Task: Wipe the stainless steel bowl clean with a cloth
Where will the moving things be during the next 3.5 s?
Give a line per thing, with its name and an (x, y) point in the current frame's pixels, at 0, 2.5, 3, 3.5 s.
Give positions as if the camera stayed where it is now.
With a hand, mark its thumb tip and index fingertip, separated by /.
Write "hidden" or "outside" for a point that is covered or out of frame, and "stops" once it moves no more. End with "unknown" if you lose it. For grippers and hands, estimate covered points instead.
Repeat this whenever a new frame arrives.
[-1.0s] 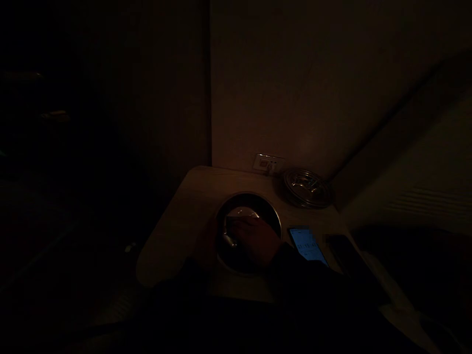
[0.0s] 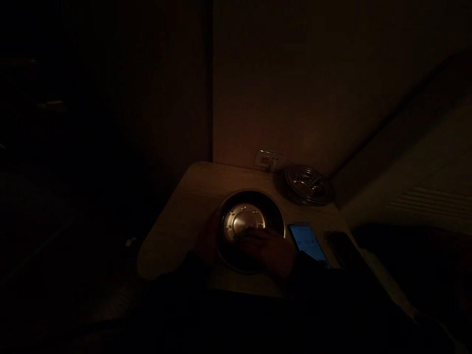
dark cloth: (248, 240) (246, 222) (253, 220) (235, 220)
right hand: (248, 250)/(236, 247) (246, 231)/(238, 224) (252, 228)/(243, 220) (235, 226)/(228, 218)

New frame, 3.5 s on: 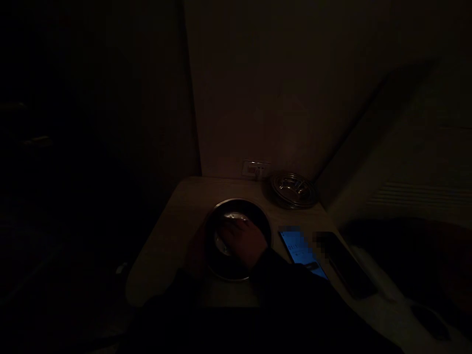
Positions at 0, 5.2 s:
dark cloth: (225, 232) (230, 262)
right hand: (225, 238)/(219, 231) (225, 285)/(218, 263)

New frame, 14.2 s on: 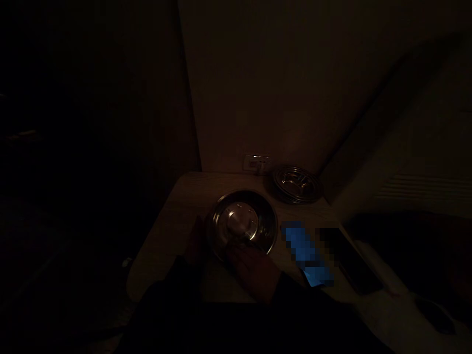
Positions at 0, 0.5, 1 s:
dark cloth: (232, 253) (230, 254) (216, 250)
left hand: (201, 211)/(221, 216) (199, 211)/(213, 210) unknown
right hand: (234, 262)/(224, 252) (233, 261)/(221, 251) (213, 259)/(206, 244)

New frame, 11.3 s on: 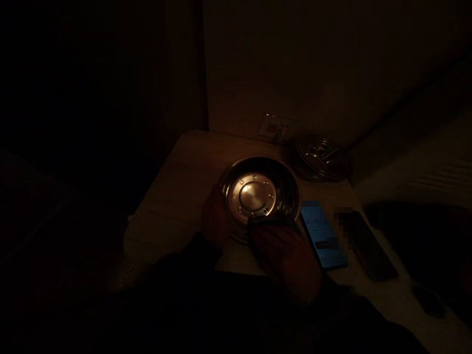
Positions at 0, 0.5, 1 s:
dark cloth: (263, 232) (247, 232) (279, 225)
right hand: (252, 246)/(241, 235) (247, 245)/(236, 233) (278, 246)/(263, 237)

